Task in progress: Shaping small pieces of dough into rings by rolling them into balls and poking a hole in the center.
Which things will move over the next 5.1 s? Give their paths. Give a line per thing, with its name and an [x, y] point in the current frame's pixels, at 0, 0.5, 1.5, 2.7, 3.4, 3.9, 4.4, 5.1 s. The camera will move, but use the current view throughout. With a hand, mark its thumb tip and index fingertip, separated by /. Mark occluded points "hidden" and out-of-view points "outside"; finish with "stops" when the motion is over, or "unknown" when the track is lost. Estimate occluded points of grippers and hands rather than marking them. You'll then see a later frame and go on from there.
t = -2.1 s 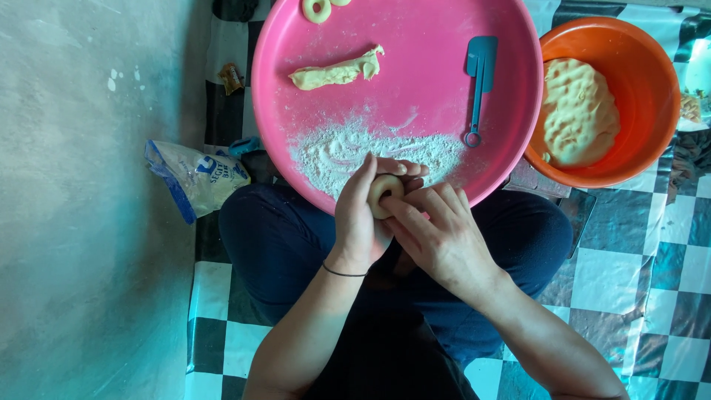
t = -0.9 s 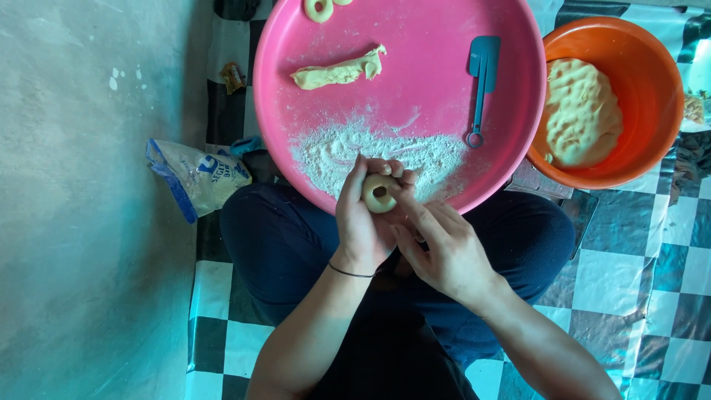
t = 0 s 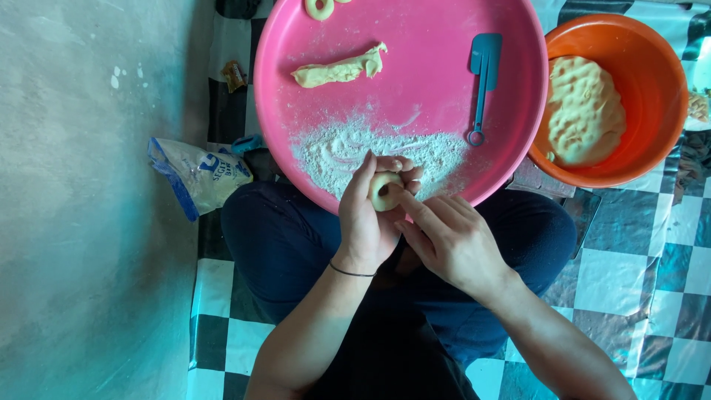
small dough ring: [386, 191] [396, 197] [388, 194] [399, 197] [394, 196] [406, 194] [393, 189] [393, 187]
left hand: [368, 151]/[395, 167] [394, 158]/[418, 181] [373, 156]/[401, 170] [398, 160]/[419, 172] [387, 161]/[407, 180] [379, 154]/[420, 149] [377, 159]/[402, 167] [364, 146]/[407, 155]
right hand: [401, 216]/[395, 191] [416, 216]/[397, 194] [413, 188]/[405, 173] [407, 211]/[406, 203] [395, 219]/[395, 200] [406, 196]/[413, 182] [397, 207]/[392, 193] [395, 220]/[375, 190]

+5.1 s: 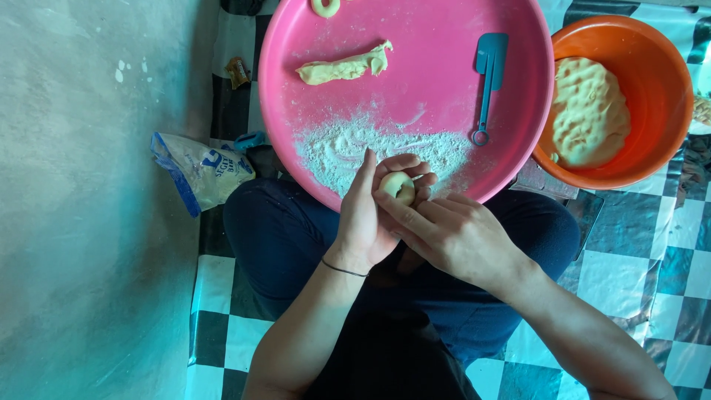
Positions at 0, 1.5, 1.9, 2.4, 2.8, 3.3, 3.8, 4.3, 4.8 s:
left hand: [368, 149]/[411, 157] [371, 148]/[423, 150] [383, 157]/[404, 136] [385, 159]/[411, 165] [385, 154]/[407, 173] [381, 155]/[406, 177] [380, 159]/[399, 177] [371, 155]/[392, 166] [379, 159]/[395, 169]
right hand: [399, 222]/[379, 192] [409, 224]/[388, 207] [416, 220]/[402, 194] [409, 212]/[401, 197] [400, 218]/[396, 197] [398, 215]/[396, 203] [394, 215]/[393, 204] [406, 216]/[397, 199] [412, 220]/[398, 197]

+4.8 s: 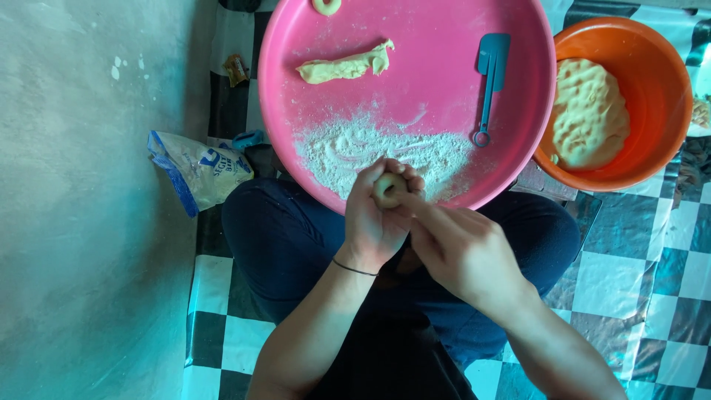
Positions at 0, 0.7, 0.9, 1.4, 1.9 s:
small dough ring: [389, 190] [392, 212] [405, 196] [401, 194] [396, 192]
left hand: [382, 161]/[397, 171] [369, 154]/[418, 162] [382, 156]/[419, 155] [389, 163]/[411, 164] [383, 159]/[409, 155]
right hand: [415, 223]/[401, 199] [406, 223]/[396, 202] [424, 201]/[423, 174] [402, 213]/[404, 199] [410, 224]/[400, 188]

